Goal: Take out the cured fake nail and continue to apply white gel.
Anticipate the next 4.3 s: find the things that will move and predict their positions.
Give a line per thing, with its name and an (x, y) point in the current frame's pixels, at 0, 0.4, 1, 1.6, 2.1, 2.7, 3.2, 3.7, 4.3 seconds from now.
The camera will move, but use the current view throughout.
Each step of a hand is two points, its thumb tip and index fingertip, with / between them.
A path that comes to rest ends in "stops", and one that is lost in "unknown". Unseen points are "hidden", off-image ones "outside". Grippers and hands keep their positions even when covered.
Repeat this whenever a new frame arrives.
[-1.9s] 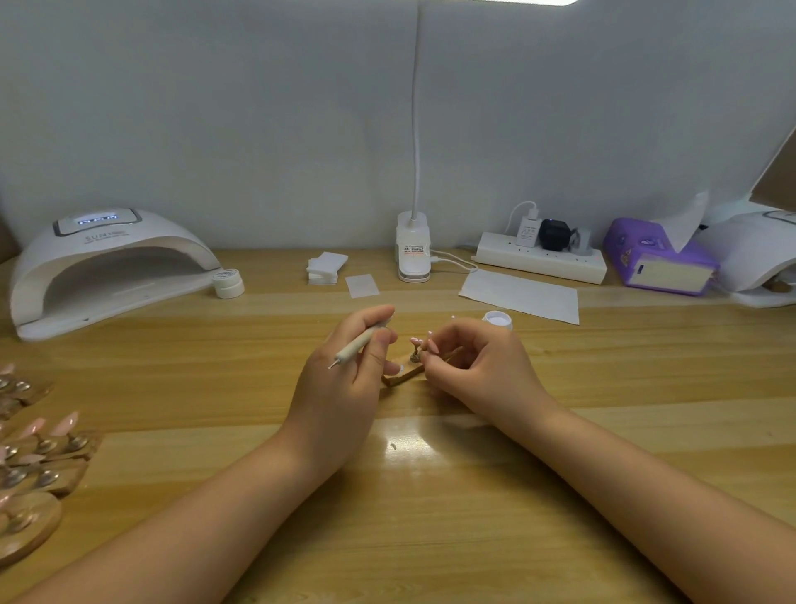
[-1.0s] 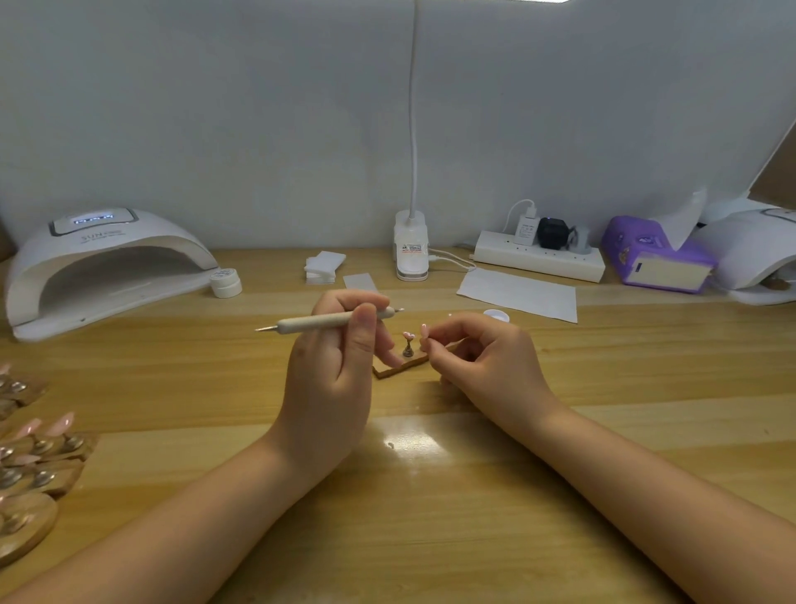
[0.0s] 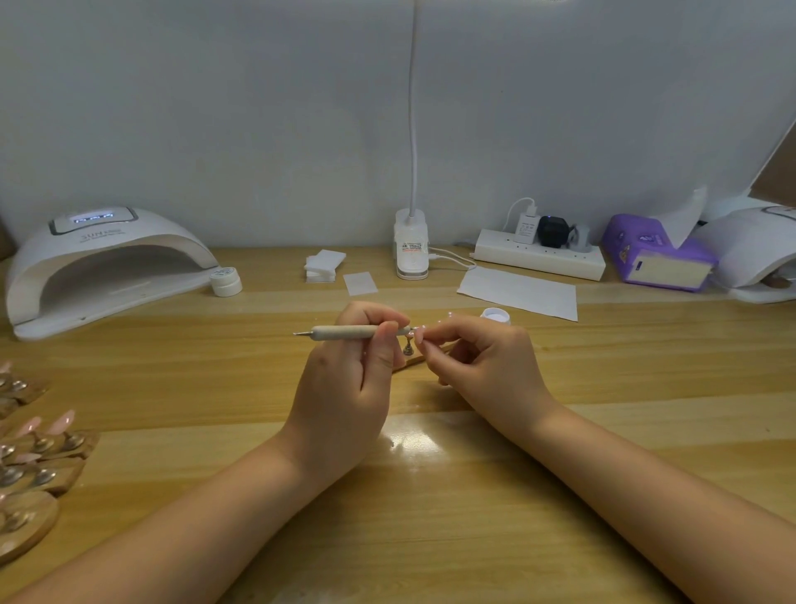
white dotting tool: (356, 331) (358, 333) (351, 332) (349, 333) (353, 332) (339, 331) (353, 337) (355, 337) (361, 360)
pink fake nail on metal peg: (419, 335) (419, 335) (418, 335) (418, 334) (419, 334) (420, 334) (420, 332) (420, 332) (439, 308)
left hand: (390, 319)/(406, 321) (389, 324)/(408, 323) (384, 320)/(405, 319) (386, 321)/(400, 325) (389, 319)/(402, 326) (377, 314)/(395, 311) (390, 326)/(407, 328) (393, 326)/(406, 327) (374, 335)/(381, 318)
right hand: (422, 346)/(416, 335) (422, 346)/(418, 338) (421, 347)/(417, 338) (422, 344)/(418, 337) (422, 345)/(416, 335) (423, 345)/(419, 337) (422, 343)/(417, 335) (422, 344)/(417, 334) (439, 319)/(437, 307)

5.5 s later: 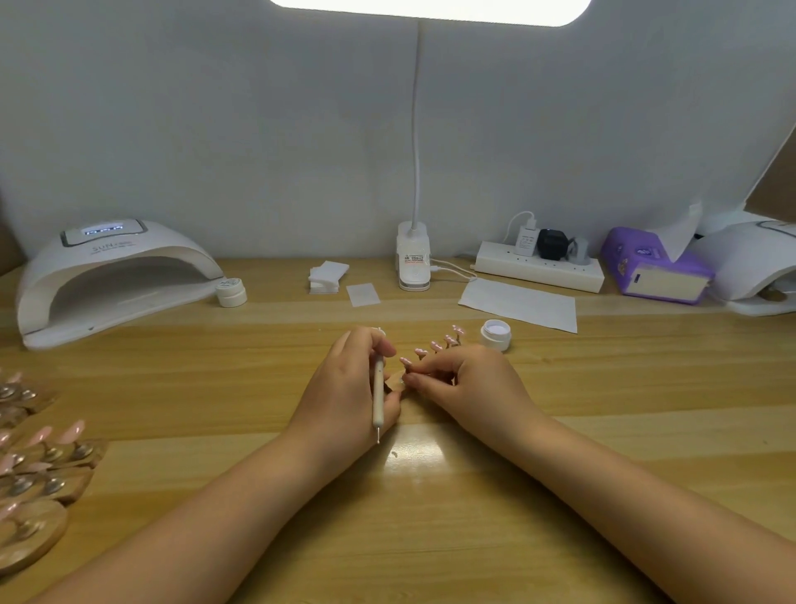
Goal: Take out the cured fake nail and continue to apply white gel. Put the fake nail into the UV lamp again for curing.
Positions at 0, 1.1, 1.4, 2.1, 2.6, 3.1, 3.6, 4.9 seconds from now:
white dotting tool: (378, 390) (357, 380) (356, 380) (354, 347) (528, 311) (670, 340) (672, 350) (658, 341)
pink fake nail on metal peg: (407, 366) (385, 364) (385, 364) (385, 364) (385, 364) hidden hidden hidden
wooden holder with decorated nails: (427, 360) (414, 364) (420, 375) (445, 350) (659, 258) outside outside outside
left hand: (399, 391)/(392, 352) (364, 372)/(373, 341) (367, 377)/(376, 342) (370, 345)/(361, 312) (545, 311)/(542, 276) (712, 335)/(704, 327) (714, 334)/(713, 337) (698, 306)/(697, 326)
right hand: (408, 375)/(400, 365) (450, 365)/(453, 329) (455, 377)/(459, 363) (472, 365)/(489, 376) (675, 287)/(664, 304) outside outside (794, 254)/(794, 232)

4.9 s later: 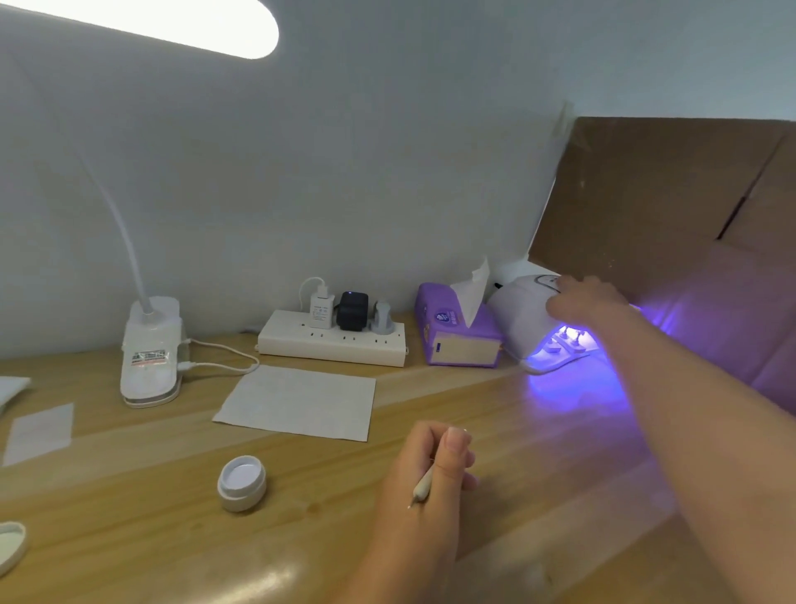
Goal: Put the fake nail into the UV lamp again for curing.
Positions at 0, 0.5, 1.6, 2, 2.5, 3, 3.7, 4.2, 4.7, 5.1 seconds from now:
white dotting tool: (428, 479) (426, 482) (119, 513) outside hidden hidden hidden outside outside outside
left hand: (457, 441)/(475, 436) (465, 444)/(474, 442) (170, 435)/(213, 418) outside unknown
right hand: (564, 308)/(562, 285) (555, 302)/(559, 281) (373, 368)/(376, 396) outside unknown

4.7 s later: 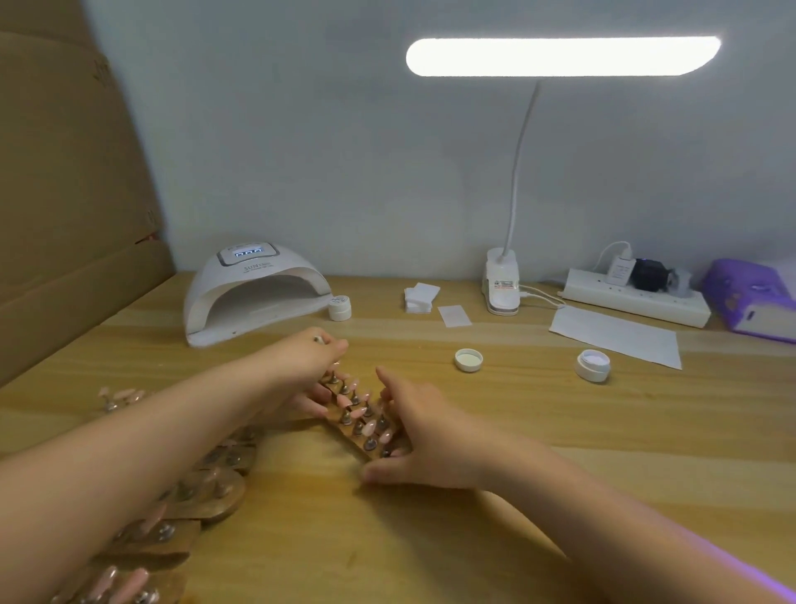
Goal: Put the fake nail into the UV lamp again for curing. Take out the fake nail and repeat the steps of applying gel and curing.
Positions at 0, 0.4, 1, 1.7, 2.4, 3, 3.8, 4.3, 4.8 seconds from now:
white dotting tool: (318, 340) (402, 346) (407, 349) (413, 349) (418, 353) (414, 352) (463, 283) (472, 270) (478, 276)
wooden holder with pink nails: (358, 433) (455, 405) (499, 390) (513, 380) (526, 391) stops
wooden holder with pink nails: (361, 406) (464, 391) (499, 373) (506, 363) (516, 369) stops
small open white gel jar: (593, 365) (593, 365) (593, 365) (593, 365) (593, 365) (593, 365) (524, 343) (513, 344) (511, 344)
left hand: (347, 339)/(343, 353) (426, 339)/(423, 348) (419, 327)/(427, 337) (425, 329)/(433, 330) (430, 331)/(438, 333) (427, 326)/(439, 332) (508, 286)/(514, 289) (508, 272)/(495, 293) (517, 283)/(502, 298)
right hand: (358, 479)/(372, 359) (465, 416)/(471, 347) (488, 392)/(514, 340) (516, 382)/(529, 345) (558, 361)/(564, 338) (574, 373)/(624, 320) (511, 367)/(539, 291) (500, 368)/(533, 288) (498, 370)/(531, 290)

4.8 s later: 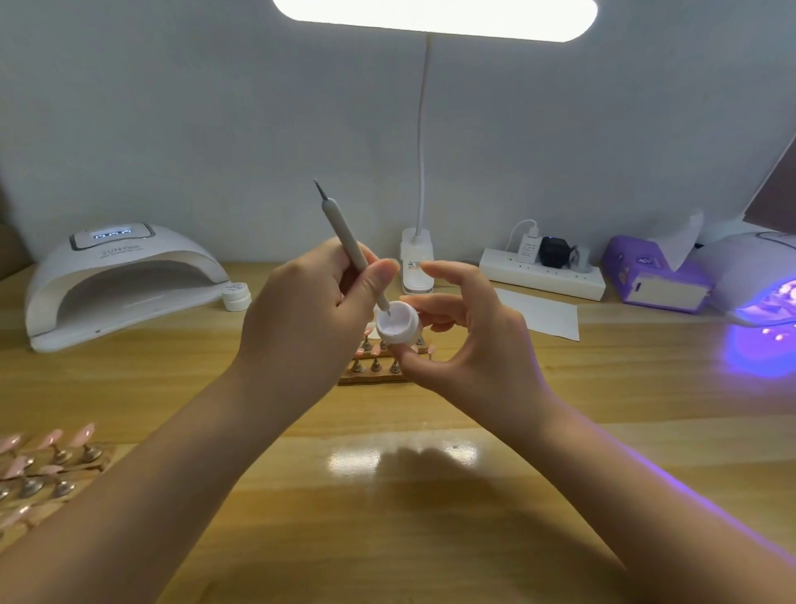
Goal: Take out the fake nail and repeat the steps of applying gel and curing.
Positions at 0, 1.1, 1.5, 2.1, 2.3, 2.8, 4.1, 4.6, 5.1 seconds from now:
white dotting tool: (352, 248) (336, 237) (300, 222) (313, 257) (343, 271) (328, 274) (342, 346) (345, 348) (351, 370)
small open white gel jar: (398, 324) (396, 325) (397, 323) (399, 322) (402, 321) (473, 322) (481, 334) stops
left hand: (392, 253)/(384, 272) (375, 236)/(373, 264) (328, 218)/(354, 234) (330, 254)/(343, 259) (337, 272)/(345, 271) (349, 271)/(374, 265) (375, 325)/(381, 322) (372, 328)/(386, 333) (391, 338)/(400, 345)
right hand: (388, 353)/(420, 264) (381, 352)/(417, 265) (381, 347)/(422, 260) (383, 345)/(425, 262) (384, 344)/(428, 264) (455, 327)/(493, 274) (423, 360)/(430, 360) (426, 358)/(421, 359) (419, 358)/(414, 355)

